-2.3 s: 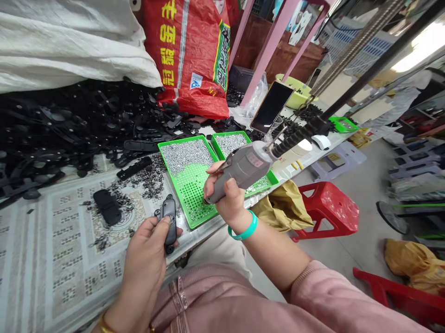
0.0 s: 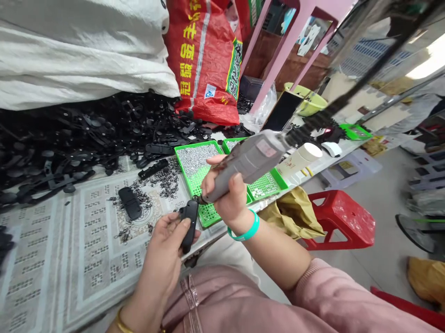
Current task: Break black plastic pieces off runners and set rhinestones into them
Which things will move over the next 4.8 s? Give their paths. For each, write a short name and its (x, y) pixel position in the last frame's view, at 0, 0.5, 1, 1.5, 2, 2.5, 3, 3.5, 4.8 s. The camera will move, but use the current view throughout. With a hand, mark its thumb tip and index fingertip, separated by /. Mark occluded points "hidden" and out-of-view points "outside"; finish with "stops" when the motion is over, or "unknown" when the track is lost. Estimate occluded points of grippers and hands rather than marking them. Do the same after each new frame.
gray electric screwdriver: (247, 164) (244, 171) (239, 171) (254, 171) (249, 173) (245, 178) (243, 186) (221, 158) (243, 166)
black plastic assembly with oblong cover: (188, 226) (185, 238) (187, 238) (187, 237) (187, 237) (188, 237) (187, 237) (174, 215) (174, 213)
left hand: (192, 217)/(179, 213) (189, 222)/(181, 223) (190, 222)/(180, 222) (190, 222)/(182, 222) (191, 220)/(183, 221) (191, 220)/(184, 222) (191, 219)/(184, 221) (177, 208)/(158, 184) (177, 226)/(168, 230)
right hand: (240, 177)/(215, 163) (233, 180)/(213, 171) (227, 180)/(211, 173) (253, 176)/(213, 173) (240, 180)/(208, 174) (227, 192)/(199, 193) (223, 208)/(193, 200) (178, 198)/(185, 168) (229, 175)/(214, 168)

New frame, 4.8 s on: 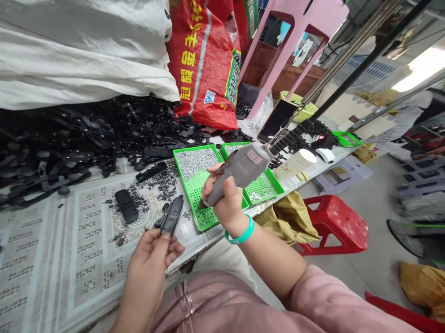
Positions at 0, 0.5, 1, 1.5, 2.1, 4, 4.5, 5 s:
gray electric screwdriver: (240, 170) (233, 169) (234, 174) (214, 176) (203, 193) (266, 146) (254, 129) (254, 129)
black plastic assembly with oblong cover: (171, 217) (172, 217) (174, 219) (169, 223) (168, 226) hidden hidden hidden
left hand: (173, 230)/(165, 234) (174, 230)/(165, 232) (175, 229)/(169, 234) (173, 229)/(169, 233) (173, 229)/(169, 235) (52, 179)/(56, 180) (45, 165)/(45, 168) (24, 138)/(20, 143)
right hand: (227, 179)/(211, 172) (220, 178)/(207, 173) (235, 175)/(202, 173) (207, 184)/(181, 182) (194, 215)/(176, 213) (251, 158)/(250, 152) (227, 178)/(225, 167) (184, 193)/(174, 192)

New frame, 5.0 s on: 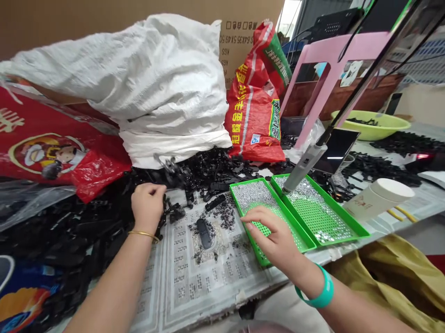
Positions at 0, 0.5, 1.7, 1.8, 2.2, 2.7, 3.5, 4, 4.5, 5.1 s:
black plastic frame with round-tipped arms: hidden (176, 210) (200, 229) (201, 230) (201, 234) (203, 240) (191, 256) (189, 244) (169, 263) (206, 259)
left hand: (165, 186)/(162, 189) (174, 189)/(171, 193) (198, 223)/(196, 232) (198, 224)/(195, 235) (199, 231)/(197, 241) (202, 239)/(205, 242) (188, 236)/(190, 236) (177, 232)/(174, 237) (168, 248)/(168, 247) (199, 267)/(206, 259)
right hand: (250, 226)/(244, 224) (238, 211)/(230, 210) (217, 216)/(215, 215) (217, 218)/(215, 216) (219, 221)/(216, 219) (218, 224)/(209, 222) (216, 196)/(211, 190) (193, 255)/(195, 243) (203, 199)/(199, 180) (211, 245)/(215, 233)

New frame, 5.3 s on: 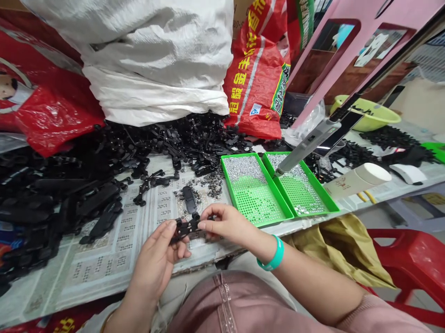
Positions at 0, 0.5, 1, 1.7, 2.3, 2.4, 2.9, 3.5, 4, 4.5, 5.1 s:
black plastic frame with round-tipped arms: (186, 228) (187, 234) (189, 233) (201, 215) (182, 226) (175, 234) (172, 232) (194, 228) (181, 226) (187, 237) (188, 238)
left hand: (179, 223)/(183, 223) (185, 224)/(179, 214) (183, 221)/(173, 208) (195, 213)/(194, 211) (181, 218)/(183, 212) (177, 217)/(182, 212) (175, 216)/(180, 209) (200, 231)/(192, 215) (180, 216)/(177, 218) (188, 221)/(185, 219) (188, 222)/(185, 220)
right hand: (196, 225)/(201, 222) (200, 243)/(197, 219) (194, 244)/(190, 225) (205, 218)/(205, 218) (187, 230)/(182, 219) (190, 207)/(189, 208) (198, 186)/(196, 187) (197, 208)/(196, 209) (192, 224)/(190, 225) (190, 220)/(187, 217) (193, 222)/(190, 220)

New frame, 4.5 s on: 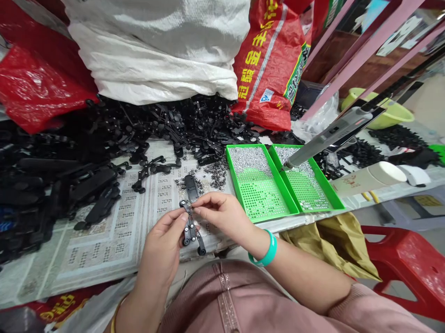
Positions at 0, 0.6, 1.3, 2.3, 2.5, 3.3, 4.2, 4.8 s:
black plastic frame with round-tipped arms: (191, 228) (191, 229) (195, 229) (197, 229) (198, 229) (201, 229) (202, 229) (199, 226)
left hand: (192, 212)/(188, 209) (192, 213)/(188, 210) (198, 214)/(193, 212) (199, 215)/(193, 213) (199, 215)/(195, 212) (203, 214)/(198, 212) (201, 214)/(197, 210) (196, 210)/(192, 208)
right hand: (194, 211)/(190, 207) (196, 213)/(193, 211) (196, 214)/(197, 211) (198, 215)/(200, 213) (199, 216)/(199, 213) (203, 213)/(201, 212) (206, 212)/(200, 214) (201, 215)/(204, 209)

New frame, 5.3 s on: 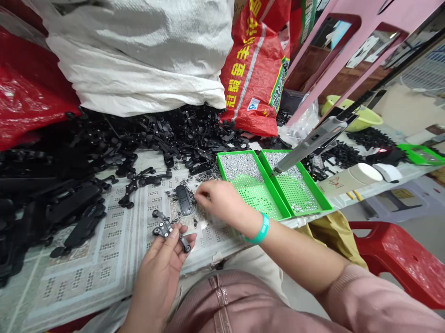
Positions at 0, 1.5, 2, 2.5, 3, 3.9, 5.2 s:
black plastic frame with round-tipped arms: (168, 230) (178, 223) (182, 223) (184, 223) (186, 225) (214, 233) (214, 222)
left hand: (180, 230)/(180, 227) (189, 229)/(182, 227) (191, 231)/(185, 229) (194, 232)/(188, 228) (191, 232)/(188, 226) (129, 170)/(124, 168) (172, 193)/(172, 190)
right hand: (194, 200)/(196, 202) (190, 233)/(196, 233) (195, 234)/(198, 233) (195, 232)/(199, 231) (194, 224)/(193, 222) (203, 232)/(205, 220) (204, 221)/(207, 202)

